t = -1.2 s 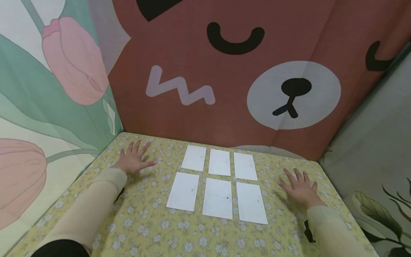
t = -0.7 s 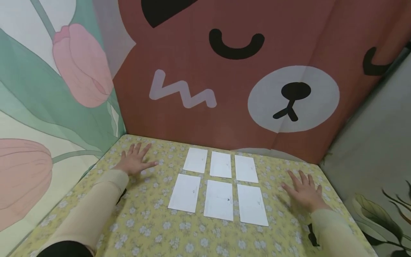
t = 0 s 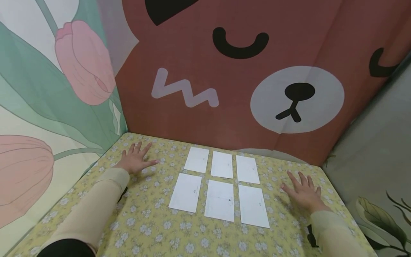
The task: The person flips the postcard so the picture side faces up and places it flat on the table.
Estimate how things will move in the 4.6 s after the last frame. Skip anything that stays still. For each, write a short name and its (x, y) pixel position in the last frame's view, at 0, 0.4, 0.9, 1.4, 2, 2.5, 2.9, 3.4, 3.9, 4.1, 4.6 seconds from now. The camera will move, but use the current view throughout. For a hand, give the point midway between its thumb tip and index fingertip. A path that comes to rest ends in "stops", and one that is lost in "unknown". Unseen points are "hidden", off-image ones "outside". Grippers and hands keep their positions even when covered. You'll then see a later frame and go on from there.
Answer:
right hand: (288, 179) (286, 179) (282, 177) (278, 176) (272, 174) (270, 175) (269, 175) (267, 174) (265, 173) stops

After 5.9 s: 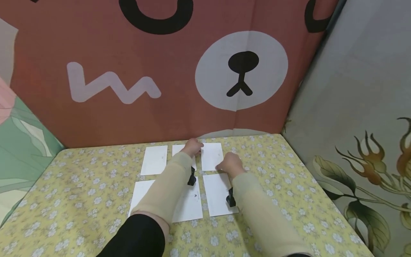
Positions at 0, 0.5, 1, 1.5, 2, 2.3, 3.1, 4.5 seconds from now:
postcard with dark green picture side and white back: (212, 157) (213, 155) (211, 153) (206, 150) (210, 142) (210, 141) (213, 137) (222, 149)
left hand: (204, 143) (203, 141) (201, 141) (196, 137) (200, 130) (207, 132) (198, 134) (206, 159)
right hand: (222, 166) (223, 167) (223, 164) (222, 157) (222, 155) (217, 156) (219, 153) (242, 156)

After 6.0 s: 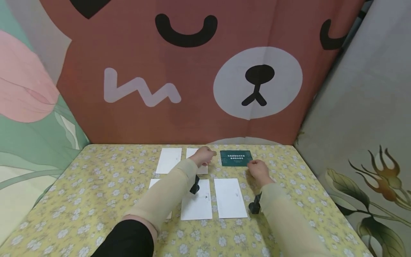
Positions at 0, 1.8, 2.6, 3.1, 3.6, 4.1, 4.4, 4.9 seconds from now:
postcard with blue picture side and white back: (195, 163) (192, 158) (194, 155) (193, 153) (194, 151) (200, 148) (203, 142) (201, 147)
left hand: (216, 155) (193, 145) (189, 145) (184, 135) (196, 132) (197, 137) (193, 136) (191, 139)
right hand: (251, 164) (207, 173) (210, 163) (211, 161) (211, 161) (207, 161) (209, 161) (219, 155)

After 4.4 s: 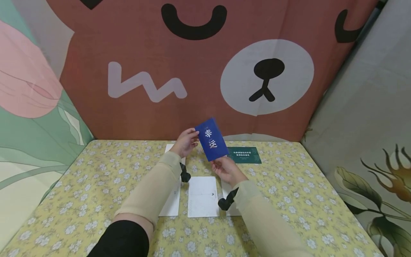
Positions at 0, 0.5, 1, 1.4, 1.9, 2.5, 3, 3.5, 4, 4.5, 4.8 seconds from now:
postcard with blue picture side and white back: (211, 140) (208, 144) (205, 152) (204, 155) stops
postcard with red picture side and white back: (169, 148) (169, 148) (169, 148) (169, 148) (169, 148) (169, 148) (169, 148) (169, 148) (169, 148) (149, 156) (153, 154)
left hand: (199, 133) (196, 136) (195, 139) (198, 143) (200, 149) (194, 147) (173, 139) (167, 139) (168, 142) (172, 146) (174, 147)
right hand: (216, 158) (225, 152) (219, 162) (217, 167) (216, 168) (215, 169) (212, 165) (192, 163) (185, 164) (185, 167) (183, 168)

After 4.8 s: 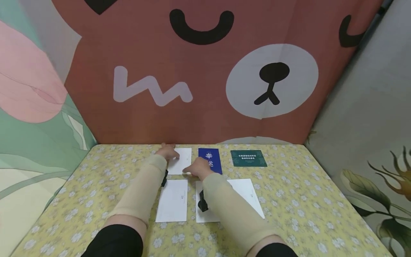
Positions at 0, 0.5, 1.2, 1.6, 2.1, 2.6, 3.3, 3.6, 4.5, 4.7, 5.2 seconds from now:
postcard with red picture side and white back: (180, 161) (178, 163) (177, 160) (179, 156) (182, 155) (180, 156) (189, 153) (186, 151) (177, 152) (178, 152) (177, 158)
left hand: (178, 150) (176, 153) (170, 147) (170, 142) (181, 137) unknown
right hand: (189, 172) (190, 175) (191, 168) (196, 162) (195, 166) (189, 172) (188, 168) (196, 161) (190, 167) (191, 164) (188, 169)

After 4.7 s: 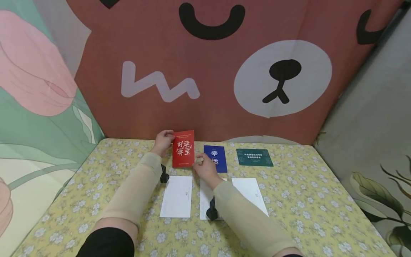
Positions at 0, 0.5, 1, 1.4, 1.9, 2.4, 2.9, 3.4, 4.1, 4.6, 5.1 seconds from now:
postcard with red picture side and white back: (184, 149) (183, 155) (182, 158) stops
postcard with white back: (177, 196) (177, 196) (177, 196) (177, 196) (177, 196) (177, 196) (177, 196) (178, 195) (179, 194) (177, 194) (171, 188)
left hand: (175, 133) (179, 144) (181, 149) (180, 151) (179, 148) (171, 151) (155, 174) (162, 192) (167, 195) (178, 208) (165, 206)
right hand: (196, 162) (193, 166) (192, 170) (192, 171) (191, 172) (197, 169) (195, 173) (191, 177) (191, 180) (188, 181) (187, 174)

